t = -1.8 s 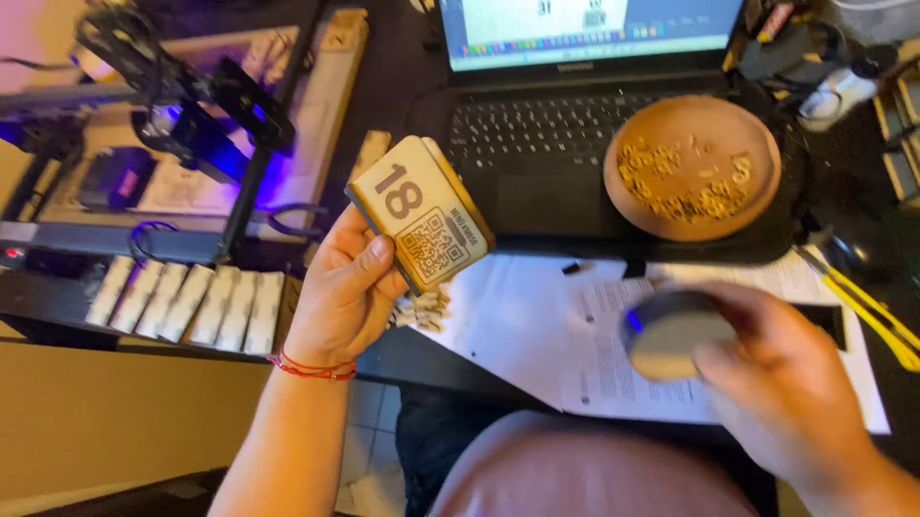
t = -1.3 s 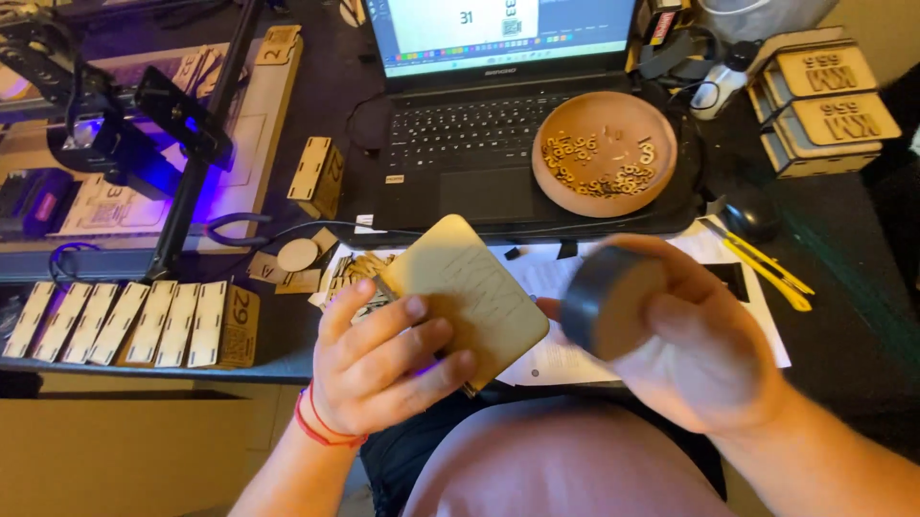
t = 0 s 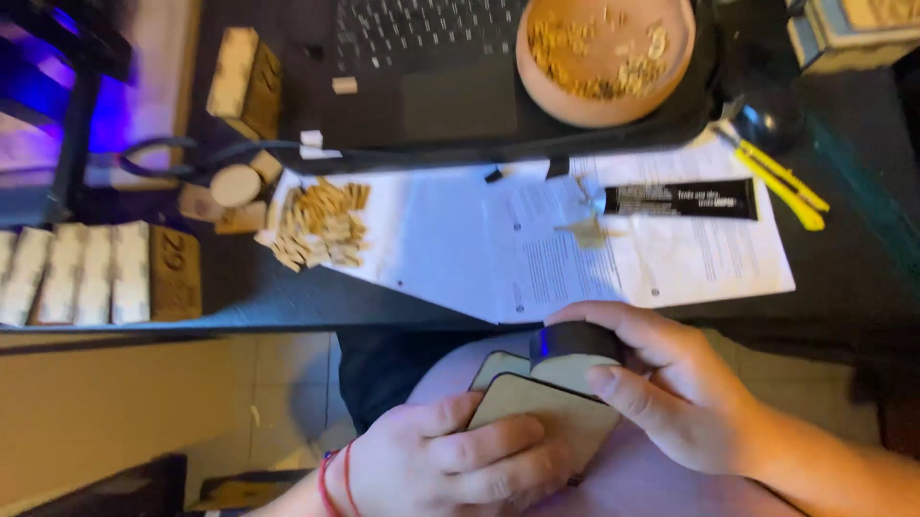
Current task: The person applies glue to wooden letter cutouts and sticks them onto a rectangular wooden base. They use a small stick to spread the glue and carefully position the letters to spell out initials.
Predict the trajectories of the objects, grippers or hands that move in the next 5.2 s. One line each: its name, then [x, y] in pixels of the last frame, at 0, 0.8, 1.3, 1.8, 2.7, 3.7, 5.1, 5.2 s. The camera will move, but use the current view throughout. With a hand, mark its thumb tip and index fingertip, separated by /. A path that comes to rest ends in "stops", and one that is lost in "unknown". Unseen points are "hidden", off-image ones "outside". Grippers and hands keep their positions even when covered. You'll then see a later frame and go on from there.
engraved wooden box: [535, 424] [503, 483] [500, 471] [502, 442] [477, 263] stops
round black sanding block: [576, 356] [540, 437] [528, 412] [499, 386] hidden hidden hidden hidden
thin wooden stick: [586, 230] [586, 230] [586, 230] [586, 230] [582, 243] [587, 219] [632, 260] [633, 264]
left hand: [519, 460]/[557, 470] [474, 436]/[482, 408] [480, 444]/[482, 414] [478, 432]/[488, 362] [446, 227]/[462, 220] [491, 300]/[463, 212] [320, 274]/[298, 248] [295, 280]/[291, 240]
right hand: [591, 371]/[557, 321] [570, 460]/[516, 412] [554, 422]/[500, 398] [538, 420]/[498, 361] [595, 239]/[595, 242] [606, 235]/[597, 225] [641, 271]/[623, 276] [643, 273]/[624, 277]

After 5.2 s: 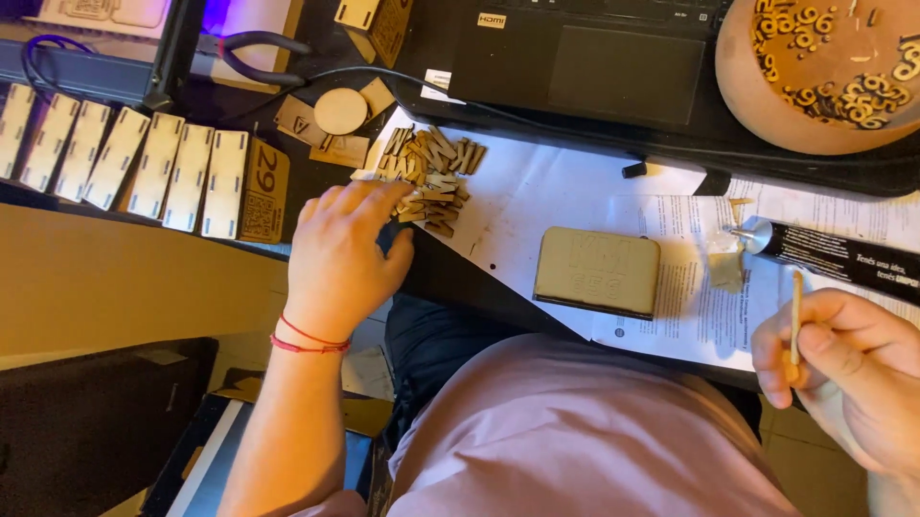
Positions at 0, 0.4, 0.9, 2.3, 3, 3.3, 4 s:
thin wooden stick: [795, 323] [776, 332] [767, 336] [744, 304] [758, 383] [822, 367] [726, 356]
wooden letter K: hidden hidden hidden [546, 238] [656, 324] [702, 314] [649, 337]
left hand: [401, 232]/[406, 188] [371, 184]/[380, 140] [413, 177]/[430, 141] [524, 214]/[569, 227] [648, 292]/[619, 310] [679, 372]/[679, 280] [638, 384]/[648, 301]
right hand: [807, 339]/[777, 334] [789, 348]/[763, 341] [778, 351]/[752, 351] [735, 327]/[709, 344] [737, 377]/[720, 371] [784, 361]/[761, 349] [756, 357]/[758, 346]

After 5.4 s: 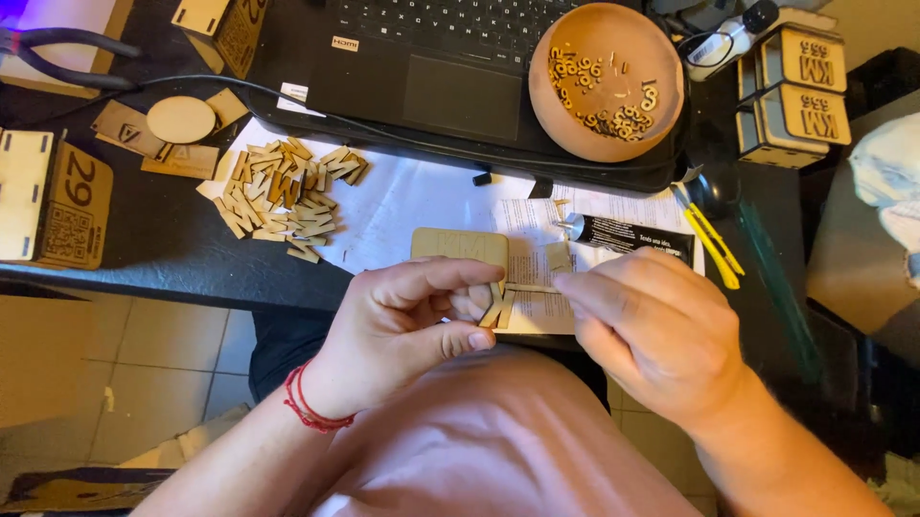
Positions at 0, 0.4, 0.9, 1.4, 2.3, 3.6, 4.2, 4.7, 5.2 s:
thin wooden stick: [535, 289] [531, 302] [524, 305] [521, 300] [529, 291] [528, 328] [556, 317] [535, 316] [537, 327]
wooden letter K: [497, 304] [498, 310] [502, 312] [502, 306] [499, 307] [499, 307] [496, 306] [508, 310] [514, 318]
left hand: [485, 348]/[492, 274] [488, 351]/[495, 278] [490, 355]/[500, 281] [490, 349]/[493, 275] [488, 344]/[491, 276] [490, 350]/[488, 282] [487, 346]/[485, 281] [498, 348]/[495, 288] [504, 354]/[502, 296]
right hand: [580, 288]/[563, 279] [571, 308]/[554, 298] [576, 299]/[553, 288] [557, 307]/[539, 294] [573, 294]/[560, 280] [570, 323]/[550, 313] [590, 306]/[578, 302] [573, 313]/[557, 303] [565, 322]/[551, 314]

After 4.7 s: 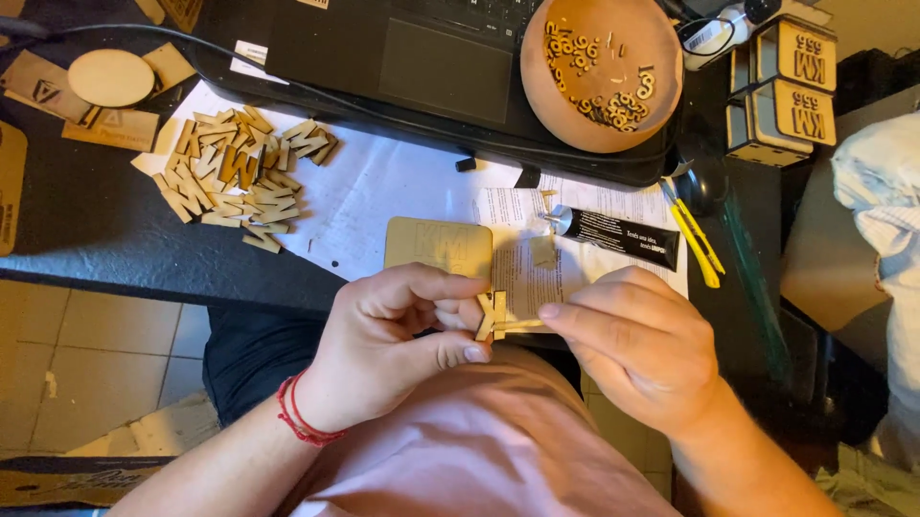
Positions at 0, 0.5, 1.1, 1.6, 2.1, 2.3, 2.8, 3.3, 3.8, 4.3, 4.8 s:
thin wooden stick: [522, 325] [524, 337] [515, 338] [544, 348] [523, 342] [542, 332] [545, 357] [519, 337] [594, 246] [559, 237] [560, 240]
wooden letter K: [492, 316] [498, 325] [494, 328] [493, 330] [492, 335] [493, 334] [493, 332] [490, 328] [430, 298] [411, 318] [410, 320]
left hand: [480, 357]/[478, 292] [486, 365]/[486, 301] [481, 368]/[479, 307] [482, 372]/[478, 307] [480, 377]/[474, 313] [478, 377]/[475, 313] [482, 372]/[481, 309] [482, 371]/[481, 300] [429, 333]/[418, 271] [407, 355]/[399, 289] [401, 356]/[396, 290]
right hand: [563, 323]/[546, 312] [554, 333]/[539, 322] [552, 329]/[533, 319] [570, 333]/[569, 324] [559, 328]/[547, 324] [577, 323]/[575, 319] [583, 356]/[568, 343] [541, 342]/[531, 331] [625, 258]/[615, 249] [579, 260]/[573, 246] [571, 262]/[571, 244]

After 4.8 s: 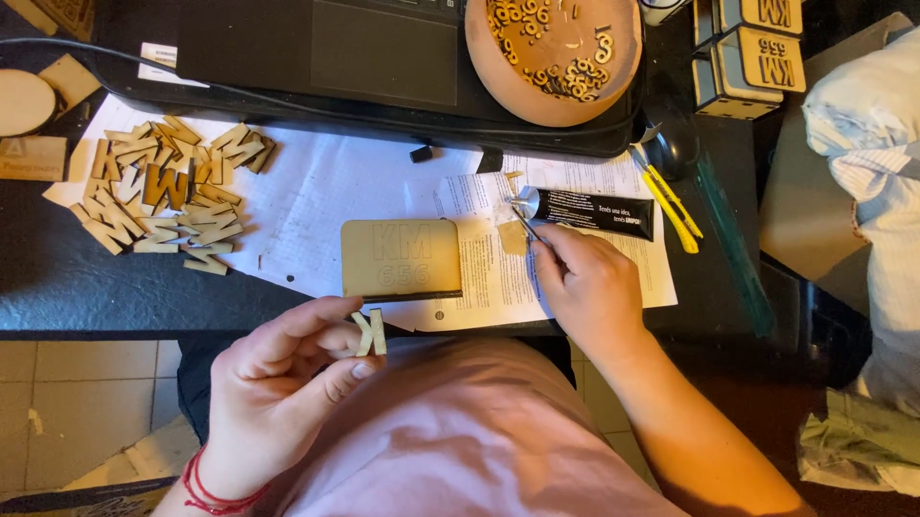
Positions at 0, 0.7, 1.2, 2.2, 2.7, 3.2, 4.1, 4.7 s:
thin wooden stick: [526, 224] [518, 229] [512, 227] [516, 225] [533, 226] [498, 317] [459, 321] [462, 321]
wooden letter K: [369, 333] [374, 337] [376, 340] [393, 341] [404, 341] [435, 329] [444, 329] [447, 338]
left hand: [364, 373]/[351, 302] [370, 375]/[356, 309] [371, 377]/[359, 312] [386, 372]/[382, 313] [400, 372]/[396, 316] [432, 363]/[424, 303] [440, 364]/[434, 300] [443, 374]/[441, 314]
right hand: [540, 246]/[538, 227] [537, 252]/[530, 234] [526, 253]/[521, 236] [539, 238]/[522, 235] [557, 234]/[535, 234] [535, 339]/[525, 317] [506, 336]/[494, 325] [514, 322]/[492, 316]

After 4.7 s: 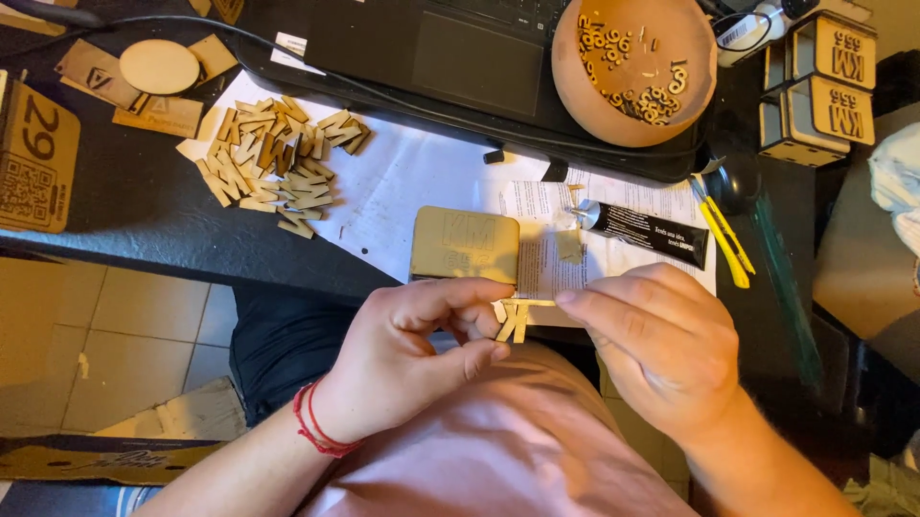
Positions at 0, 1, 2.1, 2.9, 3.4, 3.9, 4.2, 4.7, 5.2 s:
thin wooden stick: [535, 302] [540, 316] [548, 341] [550, 346] [562, 344] [574, 344] [547, 349] [549, 353] [564, 347]
right hand: [586, 307]/[563, 300] [578, 323]/[567, 313] [590, 346]/[571, 332] [603, 353]/[582, 342] [607, 361]/[602, 351] [619, 348]/[616, 358] [595, 360]/[585, 356] [596, 352]/[587, 350] [621, 340]/[599, 336]

